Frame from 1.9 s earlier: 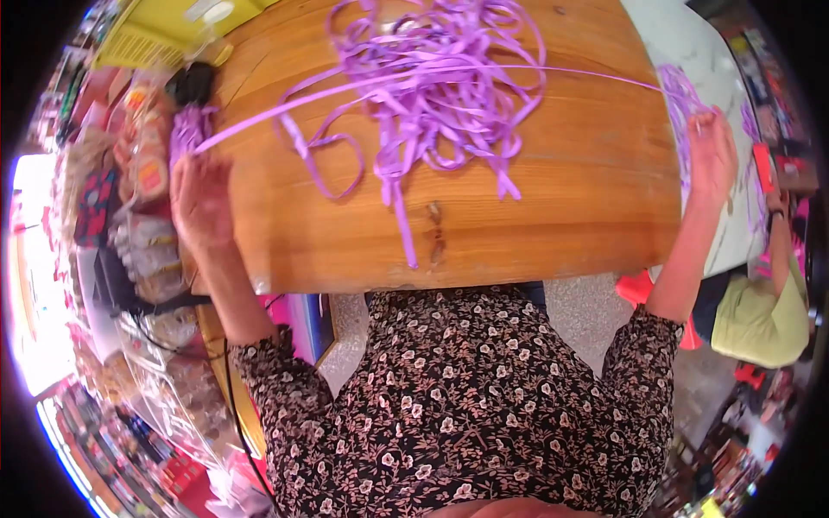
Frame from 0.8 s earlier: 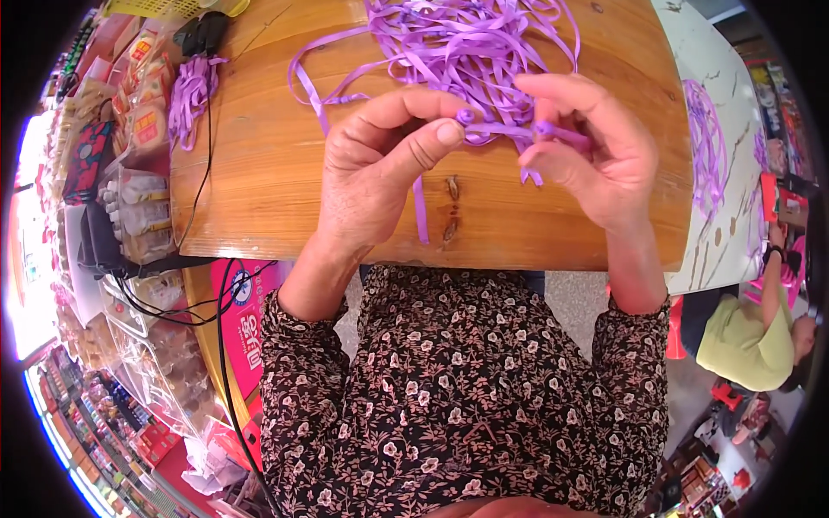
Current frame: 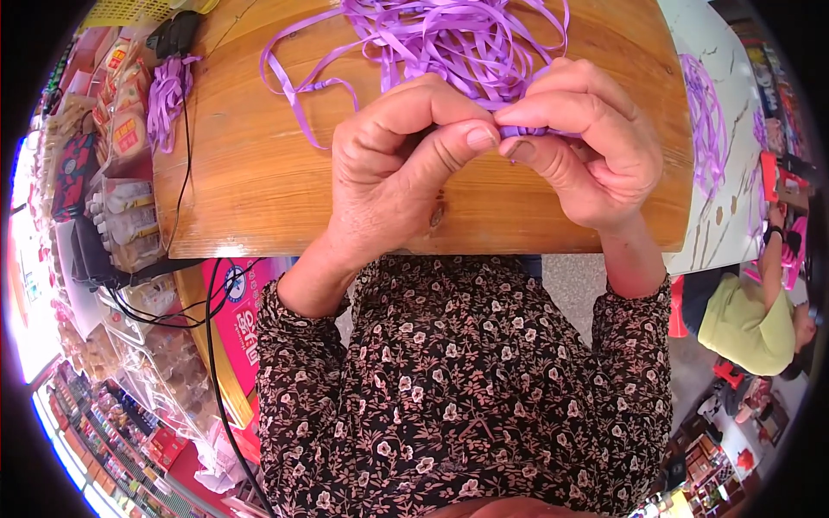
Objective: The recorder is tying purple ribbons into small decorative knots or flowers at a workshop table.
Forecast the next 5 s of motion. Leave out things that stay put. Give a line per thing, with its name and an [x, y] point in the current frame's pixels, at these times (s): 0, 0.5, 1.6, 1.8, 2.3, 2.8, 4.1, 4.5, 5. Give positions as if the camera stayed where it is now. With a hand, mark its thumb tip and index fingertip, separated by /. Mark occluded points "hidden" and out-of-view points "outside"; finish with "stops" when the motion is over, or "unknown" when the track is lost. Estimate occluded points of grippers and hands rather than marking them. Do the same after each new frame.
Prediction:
purple ribbon with plastic clasp: [514, 131] [491, 101] [497, 101] [491, 100] [469, 97] [494, 101] [497, 121] [496, 123] [504, 135]
left hand: [487, 131]/[492, 137] [464, 114]/[468, 99] [507, 120]/[499, 84] [505, 119]/[493, 87] [484, 115]/[476, 95] [472, 120]/[480, 101] [486, 136]/[481, 122] [487, 138]/[483, 124] [481, 158]/[482, 132]
right hand: [505, 149]/[509, 112] [501, 119]/[479, 75] [517, 107]/[512, 82] [522, 106]/[512, 83] [516, 110]/[513, 92] [526, 110]/[522, 88] [514, 126]/[515, 101] [511, 129]/[511, 106] [519, 141]/[521, 117]

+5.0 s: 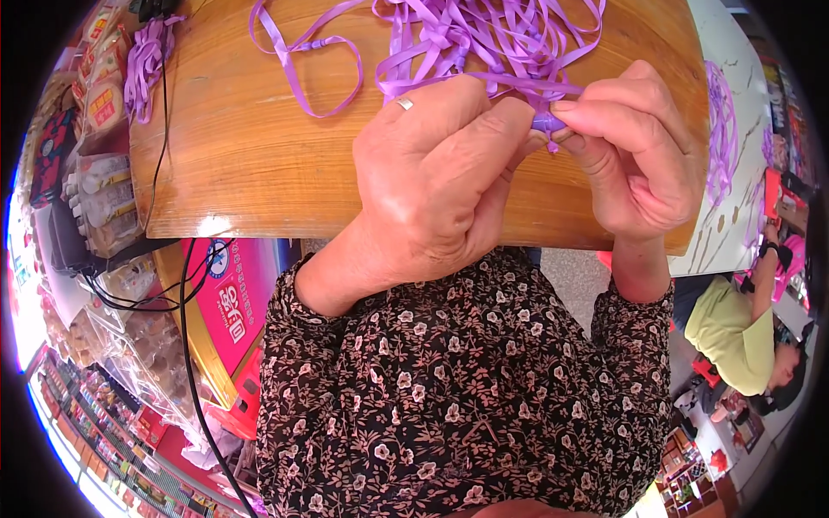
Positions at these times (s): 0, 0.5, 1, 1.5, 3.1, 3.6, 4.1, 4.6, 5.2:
purple ribbon with plastic clasp: [545, 122] [557, 134] [564, 111] [549, 109] [565, 142] [562, 120] [549, 104] [553, 126] [557, 152]
left hand: [511, 143]/[521, 115] [517, 137]/[540, 119] [545, 128]/[555, 103] [533, 117]/[536, 99] [556, 147]/[557, 136] [551, 134]/[558, 140] [524, 111]/[547, 100] [546, 132]/[546, 127] [540, 165]/[540, 157]
right hand: [562, 131]/[571, 105] [563, 143]/[575, 113] [570, 125]/[579, 97] [561, 129]/[568, 92] [560, 153]/[575, 127] [562, 137]/[564, 102] [558, 121]/[551, 76] [562, 133]/[561, 98] [555, 149]/[555, 161]

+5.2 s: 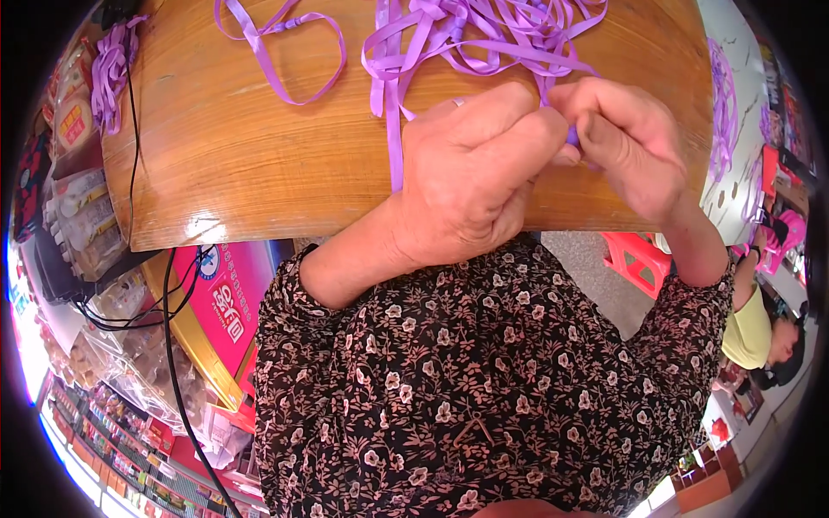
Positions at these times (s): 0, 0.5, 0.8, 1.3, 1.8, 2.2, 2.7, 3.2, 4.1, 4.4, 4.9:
purple ribbon with plastic clasp: [571, 136] [563, 120] [553, 116] [571, 140] [580, 175] [567, 135] [574, 122] [574, 117] [544, 157] [549, 176] [533, 203]
left hand: [552, 149]/[553, 142] [549, 127]/[548, 123] [545, 125]/[545, 122] [560, 146]/[562, 137] [548, 179]/[565, 168] [549, 129]/[550, 141] [556, 122]/[579, 134] [559, 129]/[561, 116] [537, 170]/[533, 156] [517, 175]/[526, 163] [497, 200]/[519, 183]
right hand: [572, 134]/[567, 145] [560, 148]/[572, 83] [571, 129]/[577, 86] [584, 148]/[594, 119] [588, 158]/[571, 195] [582, 167]/[565, 175] [585, 132]/[583, 95] [592, 122]/[590, 99] [571, 167]/[567, 138] [562, 194]/[566, 163] [536, 185]/[544, 227]

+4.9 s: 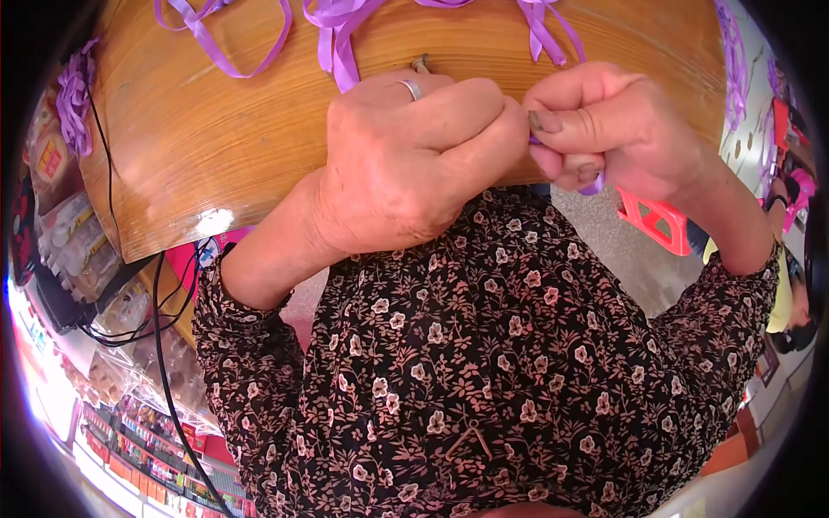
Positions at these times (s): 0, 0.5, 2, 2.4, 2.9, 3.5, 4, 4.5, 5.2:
purple ribbon with plastic clasp: [534, 139] [542, 109] [559, 72] [585, 95] [592, 121] [584, 118] [578, 123] [563, 149] [560, 137]
left hand: [489, 141]/[512, 115] [523, 130]/[519, 99] [529, 86]/[532, 64] [554, 109]/[556, 72] [548, 122]/[563, 100] [538, 119]/[552, 95] [538, 127]/[545, 109] [553, 153]/[545, 152] [544, 145]/[542, 130]
right hand: [533, 114]/[552, 168] [591, 95]/[543, 129] [585, 92]/[583, 43] [596, 122]/[610, 77] [613, 157]/[640, 111] [605, 136]/[624, 101] [598, 139]/[614, 96] [577, 143]/[590, 133] [571, 176]/[582, 108]

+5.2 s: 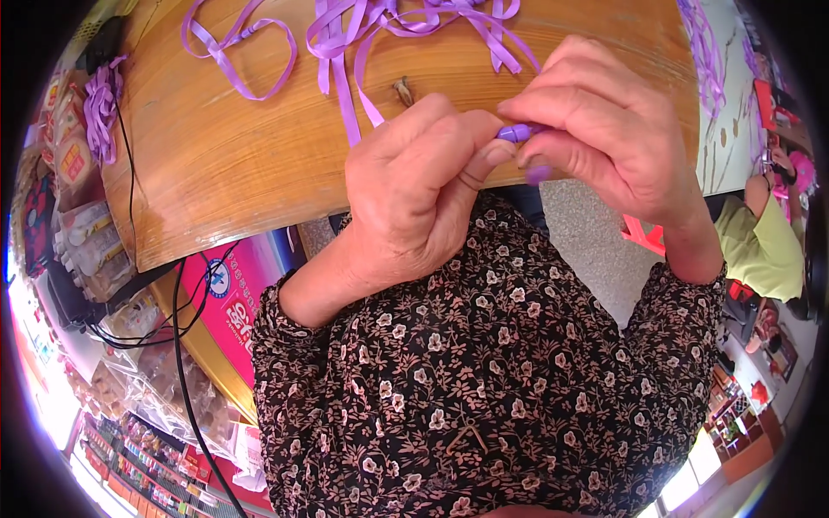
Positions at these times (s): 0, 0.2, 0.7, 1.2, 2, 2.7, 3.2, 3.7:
purple ribbon with plastic clasp: [516, 133] [507, 135] [502, 160] [495, 137] [505, 132] [499, 159] [505, 196] [490, 133]
left hand: [504, 143]/[499, 129] [495, 147]/[489, 131] [491, 169]/[493, 170] [488, 140]/[497, 158] [492, 147]/[497, 135] [494, 169]/[488, 154] [467, 205]/[481, 172] [486, 141]/[475, 134]
right hand: [529, 165]/[529, 106] [517, 174]/[518, 118] [526, 179]/[512, 133] [541, 149]/[508, 110] [528, 147]/[511, 98] [515, 173]/[511, 136] [512, 172]/[502, 205] [526, 176]/[504, 93]

